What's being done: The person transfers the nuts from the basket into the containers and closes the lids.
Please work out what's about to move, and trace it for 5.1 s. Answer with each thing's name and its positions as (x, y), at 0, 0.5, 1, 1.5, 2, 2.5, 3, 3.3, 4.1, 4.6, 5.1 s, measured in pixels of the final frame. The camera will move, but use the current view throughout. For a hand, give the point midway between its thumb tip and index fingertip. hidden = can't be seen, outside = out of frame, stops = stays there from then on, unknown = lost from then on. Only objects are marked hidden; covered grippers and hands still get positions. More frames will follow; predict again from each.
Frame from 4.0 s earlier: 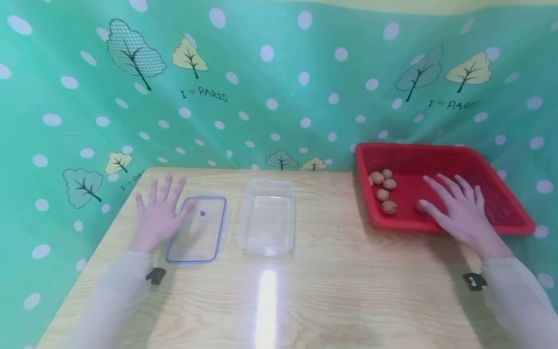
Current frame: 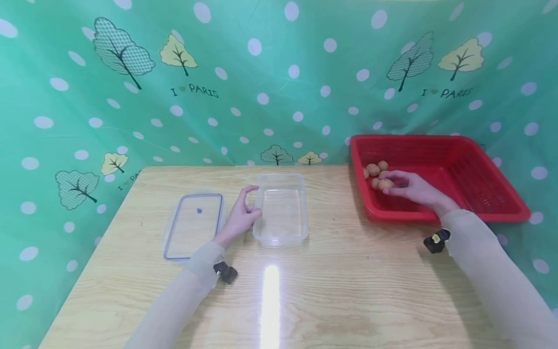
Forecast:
walnut: (385, 185) (386, 182) (384, 177) (370, 179) (350, 183) (325, 187) (301, 193) (291, 195) (275, 217) (272, 229) (273, 232)
right hand: (382, 182) (383, 180) (382, 177) (366, 179) (346, 182) (322, 186) (297, 194) (285, 197) (269, 221) (266, 231) (266, 225)

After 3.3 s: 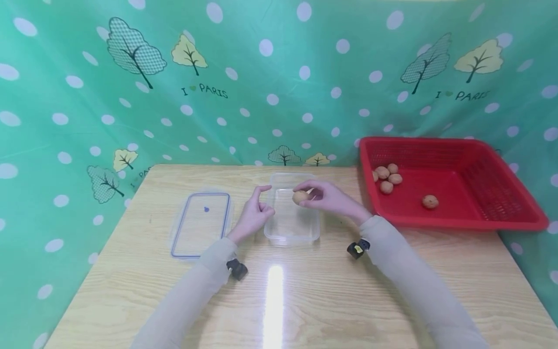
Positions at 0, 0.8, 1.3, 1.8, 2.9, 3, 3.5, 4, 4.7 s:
walnut: (300, 198) (283, 219) (280, 231) stops
right hand: (294, 199) (277, 222) (274, 232) (274, 227) (292, 211) (294, 209) (310, 202) (327, 193) (349, 171)

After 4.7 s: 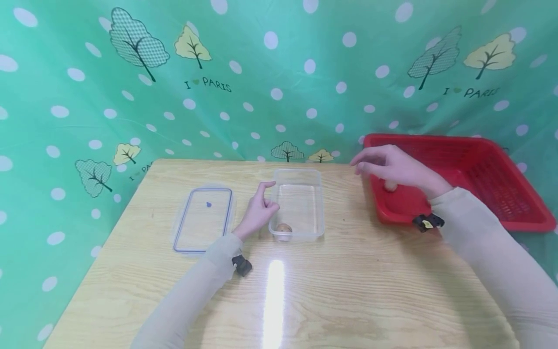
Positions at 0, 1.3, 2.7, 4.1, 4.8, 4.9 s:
walnut: (435, 200) (435, 200) (435, 200) (430, 194) stops
right hand: (354, 168) (401, 148) (434, 185) (427, 194) (428, 190) (428, 189)

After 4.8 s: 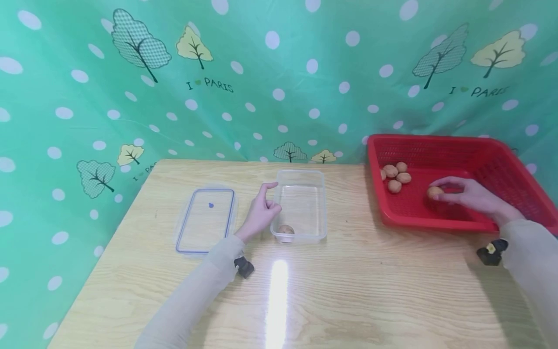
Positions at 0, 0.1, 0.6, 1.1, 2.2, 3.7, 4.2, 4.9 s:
walnut: (434, 193) (434, 192) (420, 187) (405, 184) (375, 188) (326, 210) (311, 216) (309, 224)
right hand: (434, 192) (433, 190) (418, 184) (402, 182) (372, 187) (320, 211) (306, 218) (302, 225)

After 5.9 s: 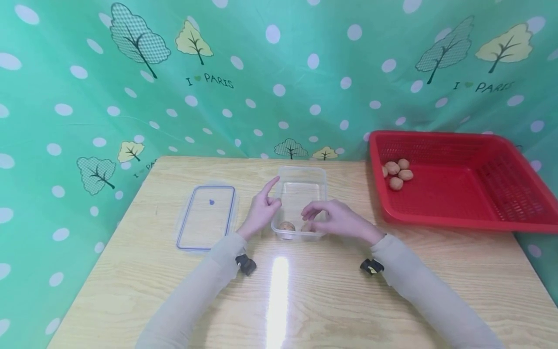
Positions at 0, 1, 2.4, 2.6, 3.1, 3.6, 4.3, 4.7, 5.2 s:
right hand: (303, 222) (328, 210) (373, 177) (383, 164) (389, 167) (396, 161) (408, 145) (407, 146) (404, 155)

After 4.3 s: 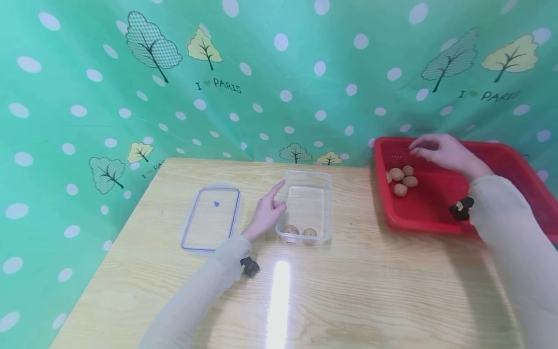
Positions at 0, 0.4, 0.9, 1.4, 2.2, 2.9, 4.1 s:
walnut: (408, 171) (408, 171) (408, 171) (408, 171) (410, 175) (407, 166) (397, 152)
right hand: (412, 151) (412, 152) (409, 161) (408, 170) (408, 177) (407, 165) (398, 150)

